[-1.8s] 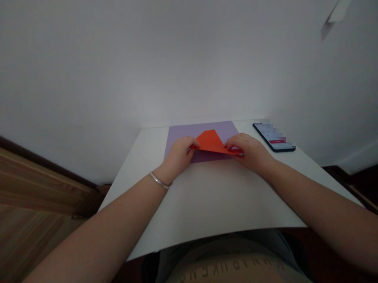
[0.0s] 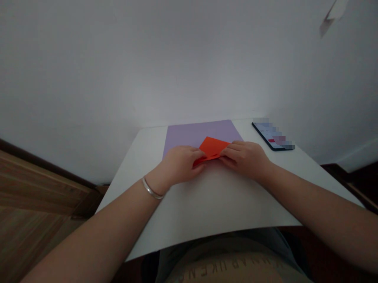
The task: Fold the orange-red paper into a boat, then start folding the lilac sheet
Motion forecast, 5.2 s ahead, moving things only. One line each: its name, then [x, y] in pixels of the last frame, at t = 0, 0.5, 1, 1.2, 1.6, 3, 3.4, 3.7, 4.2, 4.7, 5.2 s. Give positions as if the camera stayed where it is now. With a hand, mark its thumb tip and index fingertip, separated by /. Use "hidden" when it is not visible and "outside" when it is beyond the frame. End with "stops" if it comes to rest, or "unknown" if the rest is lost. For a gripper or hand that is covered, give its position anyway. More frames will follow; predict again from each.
left hand: [203, 165]/[207, 160] [199, 161]/[207, 155] [196, 160]/[204, 157] [195, 160]/[204, 156] [196, 160]/[204, 156] [207, 170]/[205, 161] [209, 172]/[206, 159] [207, 170]/[207, 159] [211, 171]/[209, 155] [210, 169]/[210, 159] [208, 168]/[210, 161]
right hand: [221, 157]/[221, 158] [219, 162]/[217, 156] [223, 165]/[221, 161] [224, 163]/[222, 161] [224, 163]/[222, 162] [220, 168]/[218, 162] [221, 166]/[217, 162] [234, 164]/[225, 160] [235, 161]/[227, 158] [230, 167]/[226, 158] [230, 160]/[227, 161]

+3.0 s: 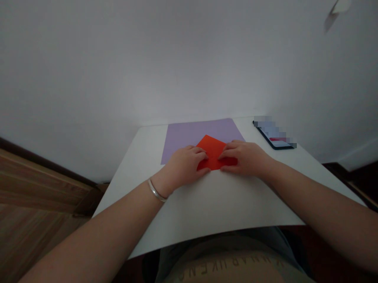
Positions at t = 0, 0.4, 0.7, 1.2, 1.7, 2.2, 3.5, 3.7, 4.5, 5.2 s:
left hand: [208, 170]/[206, 161] [211, 171]/[207, 158] [209, 169]/[208, 159] [212, 170]/[211, 154] [212, 168]/[212, 158] [210, 167]/[212, 160] [202, 161]/[201, 163] [203, 160]/[202, 162] [201, 160]/[197, 159] [190, 163]/[197, 163]
right hand: [222, 167]/[220, 161] [223, 165]/[219, 161] [236, 163]/[227, 159] [237, 160]/[228, 158] [232, 167]/[228, 157] [232, 160]/[229, 160] [245, 157]/[239, 154] [226, 160]/[222, 157] [213, 159]/[214, 157] [214, 160]/[215, 156]

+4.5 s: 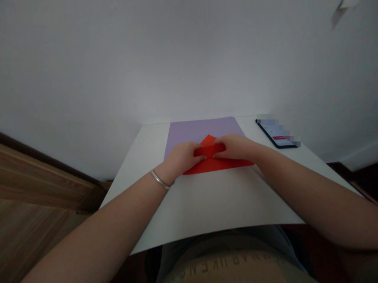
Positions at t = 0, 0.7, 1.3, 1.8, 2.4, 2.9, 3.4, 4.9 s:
left hand: [203, 156]/[200, 155] [192, 158]/[199, 159] [189, 161]/[195, 152] [201, 147]/[202, 135] [207, 154]/[209, 142] stops
right hand: [215, 155]/[216, 153] [216, 156]/[217, 153] [217, 158]/[217, 155] [215, 156]/[218, 154] [213, 155]/[218, 155] [232, 153]/[237, 152] [240, 151]/[247, 152] [210, 155]/[215, 144]

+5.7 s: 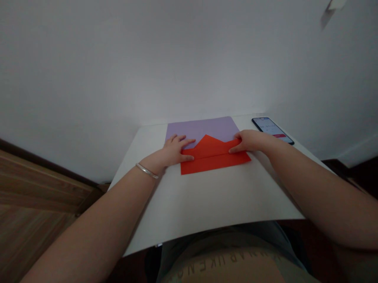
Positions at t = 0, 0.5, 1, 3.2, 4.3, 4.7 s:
orange-red folded paper: [211, 156] [212, 156] [211, 154] [198, 137] [202, 141] [208, 143]
left hand: [192, 157]/[193, 141] [185, 160]/[192, 147] [196, 153]/[197, 144] unknown
right hand: [230, 152]/[237, 147] [240, 152]/[246, 151] [232, 148]/[239, 144] [218, 146]/[212, 137] [214, 163]/[206, 137] [213, 163]/[201, 143]

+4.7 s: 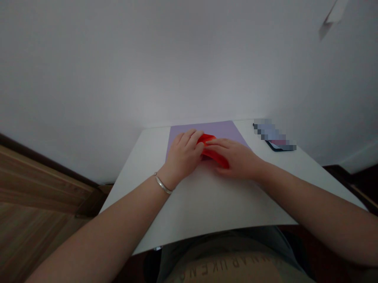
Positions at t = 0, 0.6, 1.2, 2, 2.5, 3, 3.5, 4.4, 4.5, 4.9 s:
left hand: [201, 149]/[202, 145] [195, 151]/[201, 143] [204, 160]/[211, 153] [199, 157]/[203, 154] [203, 164]/[210, 154] [206, 165]/[213, 155] [207, 157]/[207, 159] [203, 156]/[204, 157] [204, 157]/[203, 157] [202, 159]/[198, 158]
right hand: [215, 169]/[204, 151] [231, 153]/[225, 152] [227, 160]/[209, 150] [231, 155]/[222, 154] [236, 156]/[232, 157] [240, 157]/[239, 156] [225, 153]/[221, 155] [216, 156]/[219, 156] [215, 156]/[218, 157] [214, 156]/[215, 156]

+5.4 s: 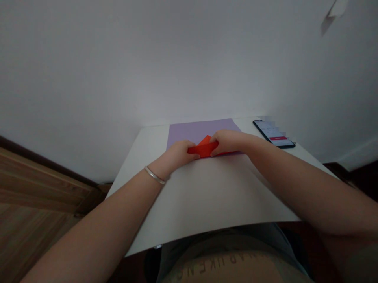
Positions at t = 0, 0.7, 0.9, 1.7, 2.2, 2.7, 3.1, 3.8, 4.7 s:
left hand: [199, 156]/[196, 156] [191, 158]/[188, 156] [192, 158]/[188, 155] [187, 161]/[183, 149] [201, 152]/[206, 144] [204, 153]/[207, 145] [203, 153]/[208, 147] [201, 155]/[215, 152] [200, 156]/[214, 153]
right hand: [213, 155]/[214, 153] [213, 156]/[213, 153] [213, 156]/[213, 153] [214, 158]/[214, 153] [209, 155]/[211, 152] [212, 156]/[213, 151] [222, 153]/[227, 150] [227, 152]/[233, 150] [240, 146]/[238, 147]

